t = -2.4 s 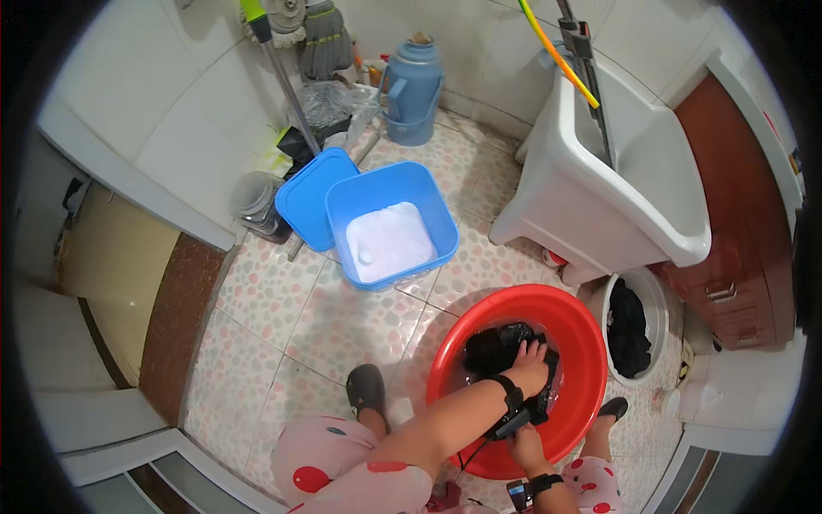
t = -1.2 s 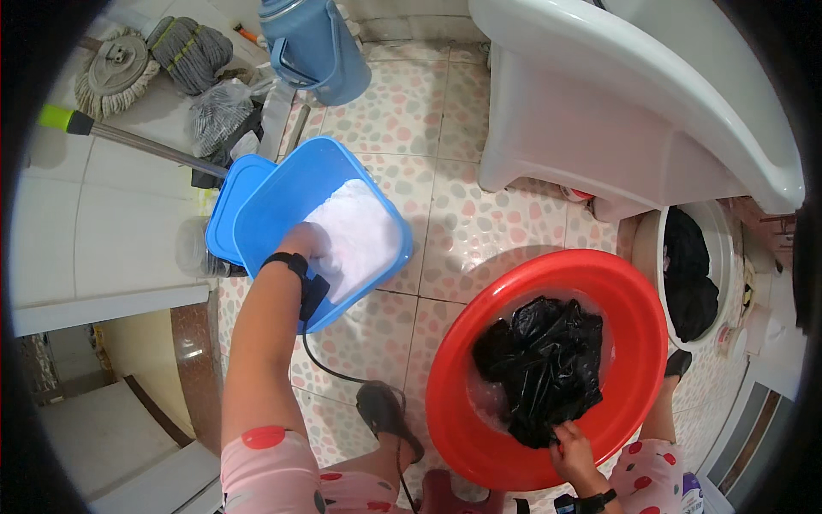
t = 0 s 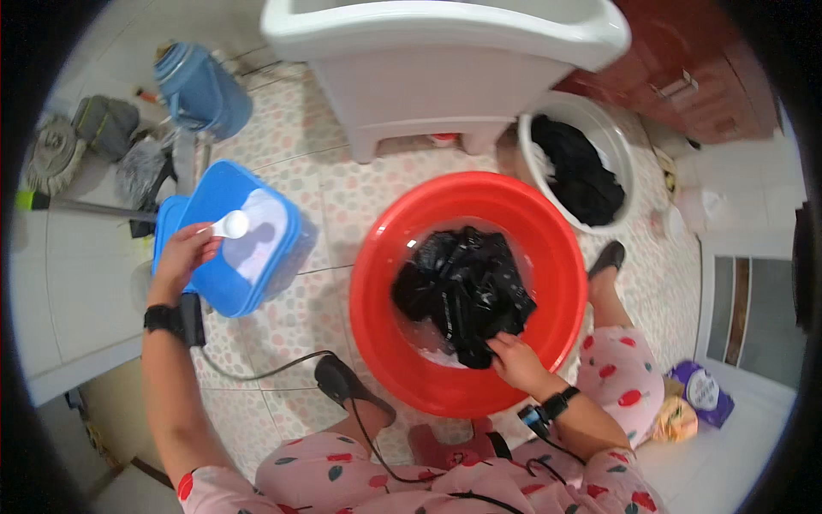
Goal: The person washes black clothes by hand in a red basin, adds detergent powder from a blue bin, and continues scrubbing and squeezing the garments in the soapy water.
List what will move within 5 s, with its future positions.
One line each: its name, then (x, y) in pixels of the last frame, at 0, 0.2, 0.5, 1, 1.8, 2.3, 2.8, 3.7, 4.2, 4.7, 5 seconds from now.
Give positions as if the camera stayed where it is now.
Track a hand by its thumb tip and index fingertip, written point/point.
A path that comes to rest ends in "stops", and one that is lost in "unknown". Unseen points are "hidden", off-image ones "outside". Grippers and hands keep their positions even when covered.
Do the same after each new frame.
small white plastic scoop: (231, 225) (286, 229) (411, 279) (455, 296) (433, 305) (448, 312) (439, 276) (460, 305) (435, 295) (418, 269) (260, 237)
left hand: (209, 230)/(215, 228) (250, 227)/(258, 223) (376, 268)/(381, 266) (434, 288)/(433, 286) (413, 300)/(412, 296) (432, 305)/(430, 301) (423, 270)/(418, 263) (442, 300)/(439, 296) (416, 291)/(412, 286) (383, 262)/(390, 261) (233, 239)/(236, 239)
right hand: (497, 362)/(490, 346) (495, 363)/(488, 349) (482, 374)/(474, 366) (479, 373)/(467, 360) (482, 372)/(468, 360) (480, 371)/(466, 359) (480, 371)/(468, 359) (480, 371)/(468, 360) (479, 371)/(468, 359) (485, 370)/(470, 359) (492, 367)/(478, 356)

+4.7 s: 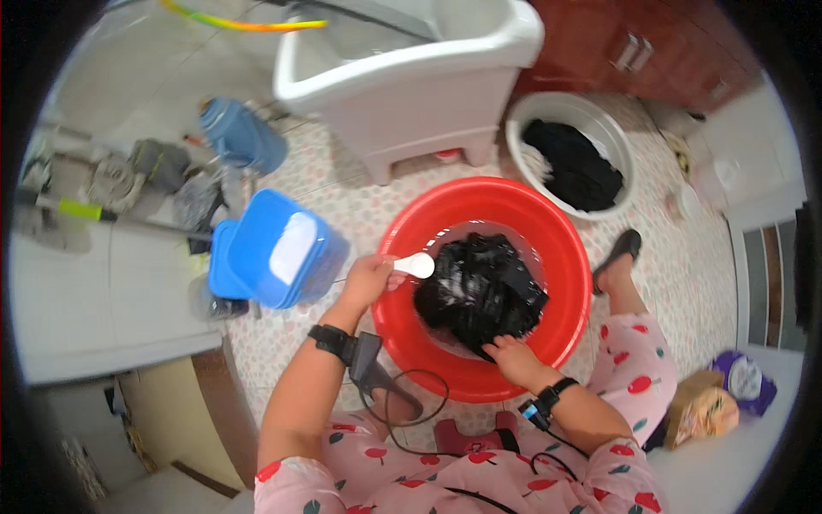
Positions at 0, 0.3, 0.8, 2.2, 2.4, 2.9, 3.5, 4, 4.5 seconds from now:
small white plastic scoop: (417, 265) (293, 249) hidden hidden hidden hidden hidden hidden hidden
left hand: (390, 263)/(398, 263) (269, 252)/(273, 253) (280, 260)/(279, 262) (412, 231)/(412, 229) (442, 237)/(437, 235) (433, 255)/(431, 258) (435, 264)/(441, 272) (455, 263)/(474, 280) (453, 262)/(477, 274)
right hand: (498, 362)/(484, 352) (505, 358)/(491, 349) (514, 364)/(501, 355) (525, 305)/(526, 308) (529, 300)/(537, 298) (531, 277)/(527, 276) (536, 250)/(529, 248) (493, 247)/(484, 230) (507, 283)/(509, 276)

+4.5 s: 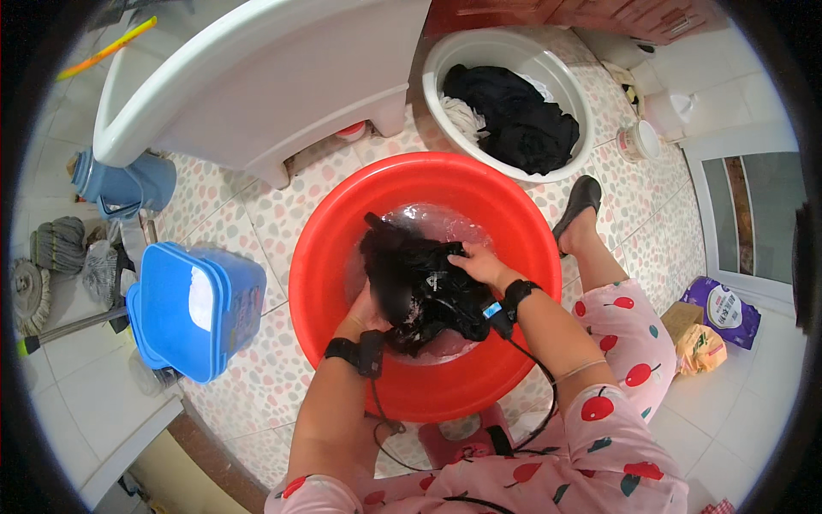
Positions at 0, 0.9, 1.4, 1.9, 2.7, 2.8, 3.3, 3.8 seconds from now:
wet black garment: (419, 283) (397, 272) (376, 282) (406, 285) (410, 284) (423, 274) (432, 275) (424, 276)
left hand: (382, 263)/(414, 268) (355, 277)/(385, 254) (319, 306)/(335, 281) (413, 310)/(425, 303) (393, 300)/(427, 290) (426, 291)/(446, 282) (439, 291)/(459, 287) (414, 285)/(439, 290)
right hand: (450, 265)/(450, 255) (448, 297)/(402, 329) (422, 264)/(409, 262) (414, 323)/(421, 309) (417, 327)/(425, 304) (447, 277)/(448, 266) (451, 283)/(452, 272) (437, 315)/(443, 292)

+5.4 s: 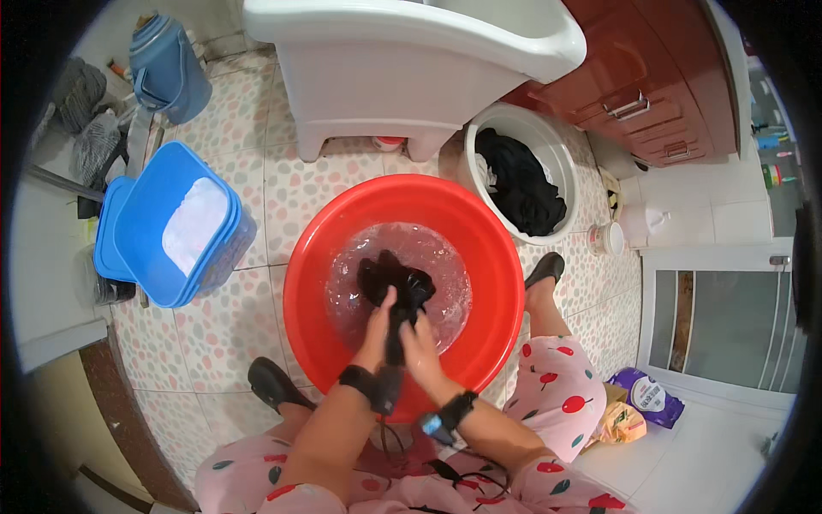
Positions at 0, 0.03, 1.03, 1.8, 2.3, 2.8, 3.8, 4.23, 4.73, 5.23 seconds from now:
wet black garment: (399, 290) (398, 297) (424, 283) (414, 285) (427, 282) (409, 279) (379, 303) (384, 297) (393, 296) (408, 289)
left hand: (403, 301)/(419, 302) (394, 298)/(412, 301) (424, 304)/(436, 304) (414, 298)/(429, 301) (378, 281)/(411, 277) (409, 301)/(419, 294) (387, 288)/(408, 294) (375, 285)/(398, 297) (383, 290)/(404, 301) (411, 302)/(417, 300)
right hand: (410, 318)/(414, 310) (397, 330)/(403, 319) (443, 282)/(445, 275) (433, 284)/(438, 276) (450, 282)/(453, 269) (425, 297)/(435, 281) (405, 324)/(405, 300) (386, 337)/(384, 314) (399, 316)/(403, 299) (426, 308)/(427, 285)

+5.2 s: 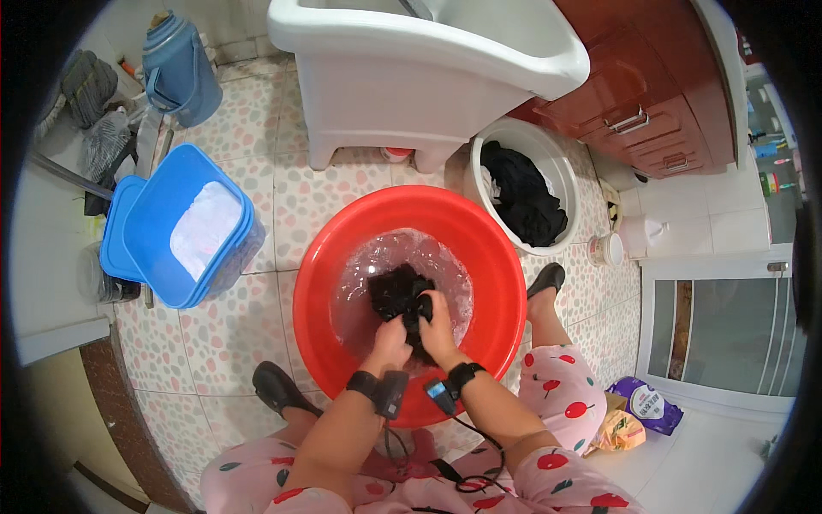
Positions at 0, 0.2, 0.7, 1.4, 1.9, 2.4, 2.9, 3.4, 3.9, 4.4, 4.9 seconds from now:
wet black garment: (405, 298) (395, 306) (387, 312) (414, 304) (388, 312) (403, 310) (406, 305) (416, 302) (407, 303) (427, 317) (418, 313)
left hand: (406, 311)/(412, 309) (391, 299)/(408, 306) (379, 293)/(402, 304) (408, 303)/(428, 306) (383, 297)/(401, 308) (392, 296)/(408, 299) (397, 308)/(417, 303) (417, 304)/(435, 306) (405, 306)/(422, 306) (393, 308)/(400, 301) (406, 299)/(421, 300)
right hand: (422, 316)/(424, 295) (405, 345)/(402, 318) (397, 355)/(390, 328) (421, 308)/(422, 294) (404, 334)/(400, 321) (421, 331)/(416, 304) (439, 317)/(446, 297) (447, 340)/(446, 316) (422, 336)/(422, 316) (477, 335)/(480, 323) (457, 361)/(459, 334)

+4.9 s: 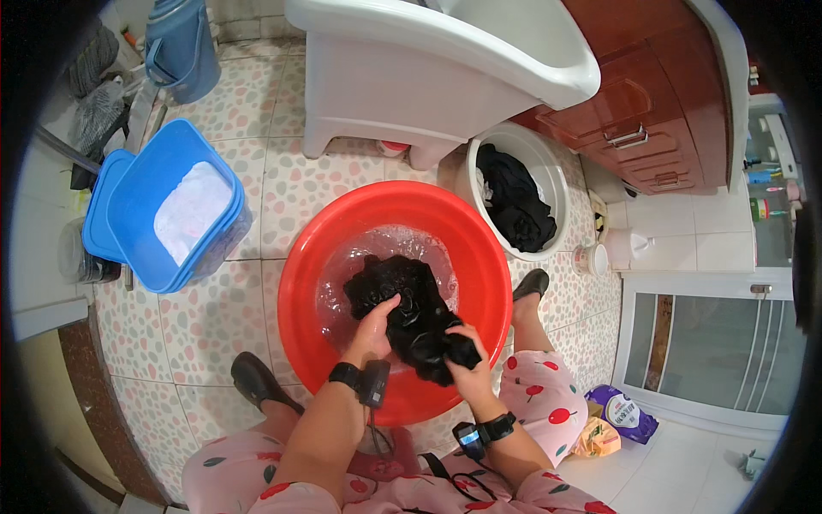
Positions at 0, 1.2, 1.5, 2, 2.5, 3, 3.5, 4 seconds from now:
wet black garment: (410, 311) (396, 306) (403, 311) (408, 294) (387, 304) (356, 304) (378, 299) (400, 301)
left hand: (398, 296)/(412, 298) (401, 299)/(409, 305) (398, 306)/(410, 308) (401, 301)/(413, 301) (395, 306)/(415, 308) (371, 292)/(389, 302) (393, 292)/(413, 300) (406, 299)/(426, 302)
right hand: (446, 361)/(450, 335) (413, 312)/(421, 296) (412, 307)/(421, 292) (413, 302)/(425, 289) (401, 323)/(417, 306) (387, 351)/(391, 327) (403, 311)/(413, 300) (422, 306)/(432, 288)

